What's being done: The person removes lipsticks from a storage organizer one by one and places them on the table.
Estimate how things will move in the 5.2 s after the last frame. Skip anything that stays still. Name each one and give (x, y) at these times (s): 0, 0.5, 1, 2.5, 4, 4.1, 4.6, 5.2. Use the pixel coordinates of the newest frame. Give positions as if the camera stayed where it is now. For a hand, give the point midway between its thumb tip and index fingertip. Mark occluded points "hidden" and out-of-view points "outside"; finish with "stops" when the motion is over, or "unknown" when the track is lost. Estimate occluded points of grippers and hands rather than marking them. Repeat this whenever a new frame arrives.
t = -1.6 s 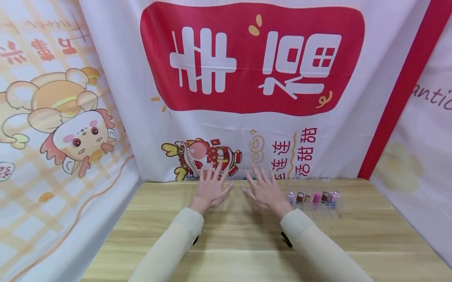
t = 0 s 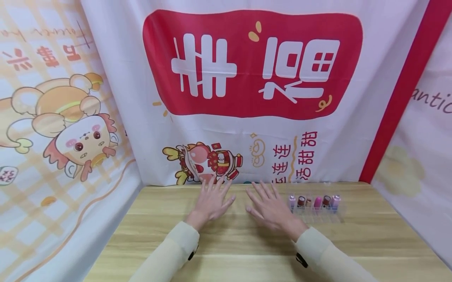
left hand: (230, 187) (229, 189) (229, 192) (244, 198) (258, 193) (260, 192) (270, 191) (278, 190)
right hand: (244, 198) (246, 204) (249, 211) (271, 227) (319, 216) (323, 214) (335, 204) (335, 200)

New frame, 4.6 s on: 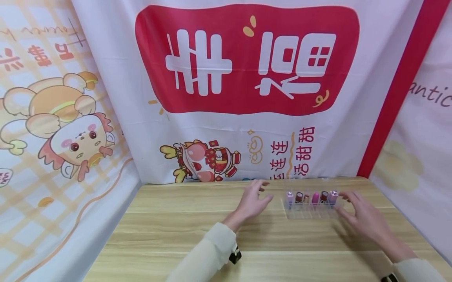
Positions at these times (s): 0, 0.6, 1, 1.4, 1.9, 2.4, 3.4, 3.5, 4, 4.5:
pink and blue gradient lipstick: (290, 199) (290, 199) (290, 199) (290, 199) (290, 199) (289, 200) (292, 198) (292, 197) (292, 194) (291, 188)
left hand: (268, 188) (276, 187) (282, 189) (286, 190) (288, 190) (287, 193) (289, 194) (290, 192) (290, 187) (289, 182)

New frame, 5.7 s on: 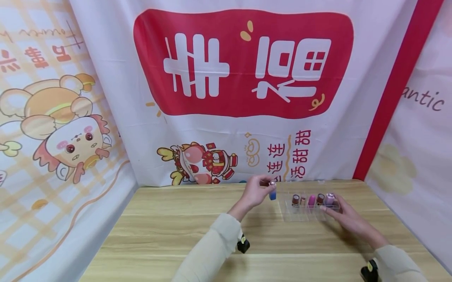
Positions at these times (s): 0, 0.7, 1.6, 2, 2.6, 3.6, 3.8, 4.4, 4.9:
pink and blue gradient lipstick: (273, 191) (272, 199) (273, 203) (273, 203) (273, 205) (273, 205) (273, 205) (273, 205) hidden
left hand: (272, 183) (271, 192) (271, 197) (273, 197) (268, 194) (270, 188) (273, 188) (284, 189) (291, 192)

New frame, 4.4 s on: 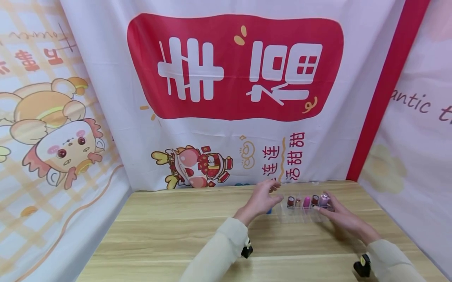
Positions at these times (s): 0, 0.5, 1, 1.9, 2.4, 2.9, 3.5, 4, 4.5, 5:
brown lipstick with silver trim: (290, 202) (290, 202) (290, 202) (290, 202) (290, 202) (291, 202) (292, 199) (294, 197) (295, 193) (290, 193)
left hand: (279, 191) (286, 193) (289, 197) (288, 200) (286, 202) (288, 201) (290, 198) (293, 195) (295, 192) (291, 192)

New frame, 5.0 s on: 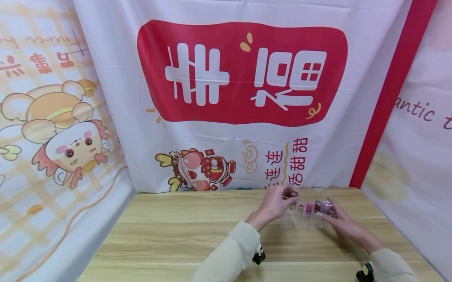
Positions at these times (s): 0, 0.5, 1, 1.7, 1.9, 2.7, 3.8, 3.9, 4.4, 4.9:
brown lipstick with silver trim: (293, 197) (287, 197) (281, 196) (272, 195) (270, 195) (262, 199) (259, 206) stops
left hand: (294, 196) (287, 193) (281, 192) (272, 192) (270, 192) (261, 195) (257, 202) stops

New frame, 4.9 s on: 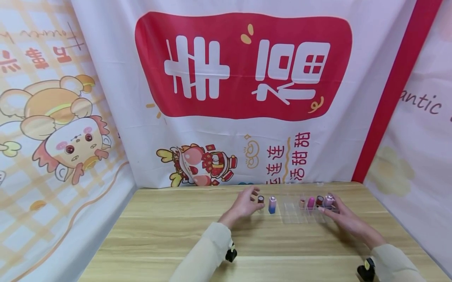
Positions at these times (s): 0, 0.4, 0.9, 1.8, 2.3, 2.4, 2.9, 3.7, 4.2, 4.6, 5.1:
left hand: (259, 197) (259, 196) (259, 192) (273, 190) (283, 190) (284, 190) (293, 191) (297, 197) (299, 198) stops

